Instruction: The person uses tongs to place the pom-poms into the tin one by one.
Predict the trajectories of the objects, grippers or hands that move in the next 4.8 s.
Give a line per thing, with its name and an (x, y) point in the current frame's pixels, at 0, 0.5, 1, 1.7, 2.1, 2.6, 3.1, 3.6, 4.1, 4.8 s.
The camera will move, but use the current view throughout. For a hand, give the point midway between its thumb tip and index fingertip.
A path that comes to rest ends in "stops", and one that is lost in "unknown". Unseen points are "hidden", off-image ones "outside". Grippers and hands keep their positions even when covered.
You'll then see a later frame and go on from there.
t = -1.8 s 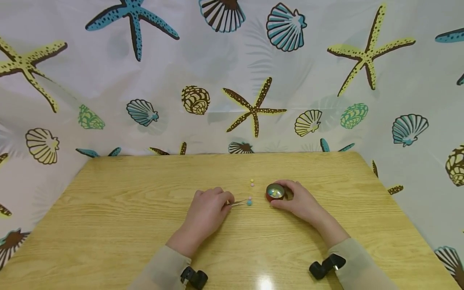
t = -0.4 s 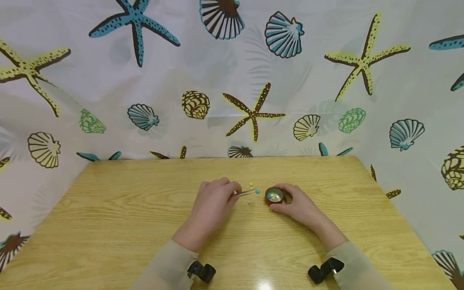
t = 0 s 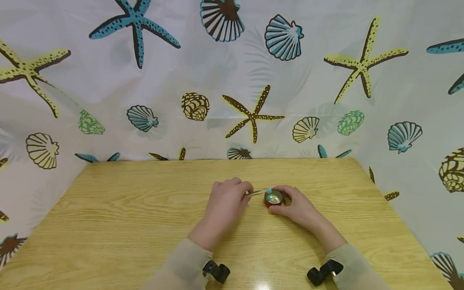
small metal tongs: (257, 193) (260, 194) (260, 196) (260, 196) (257, 199) (254, 197) (239, 197) (239, 203) stops
left hand: (238, 190) (242, 190) (242, 192) (242, 192) (239, 195) (236, 194) (222, 195) stops

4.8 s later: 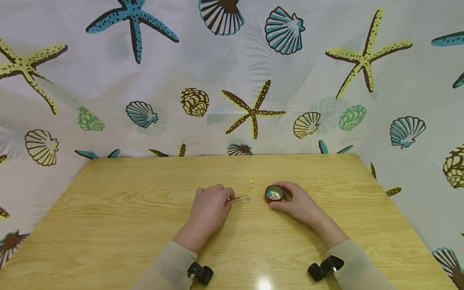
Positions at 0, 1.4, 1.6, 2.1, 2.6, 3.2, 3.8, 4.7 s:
small metal tongs: (238, 199) (260, 195) (259, 195) (258, 196) (253, 190) (242, 187) stops
lilac pom-pom: (248, 197) (271, 193) (270, 194) hidden hidden hidden hidden hidden
left hand: (221, 194) (242, 190) (242, 191) (241, 191) (236, 187) (226, 184) stops

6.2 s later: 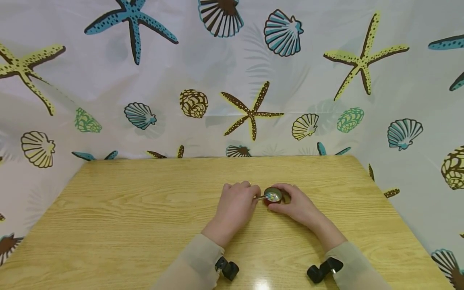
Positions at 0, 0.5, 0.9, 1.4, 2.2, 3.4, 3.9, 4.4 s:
small metal tongs: (260, 197) (259, 196) (251, 187) (242, 185) (240, 186) (247, 184) (261, 187) (262, 196)
yellow pom-pom: (249, 183) (249, 183) (249, 183) (249, 183) (249, 183) (257, 180) (271, 184) (275, 193)
left hand: (245, 192) (243, 191) (234, 184) (227, 182) (225, 185) (231, 182) (242, 185) (246, 190)

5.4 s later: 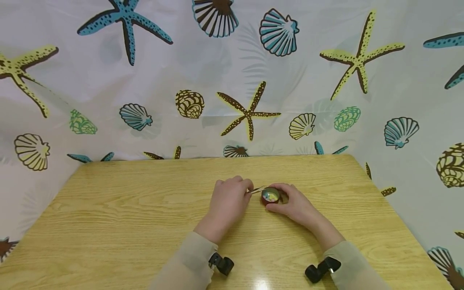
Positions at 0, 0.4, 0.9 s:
small metal tongs: (256, 190) (242, 186) (229, 182)
left hand: (238, 188) (225, 184) (215, 182)

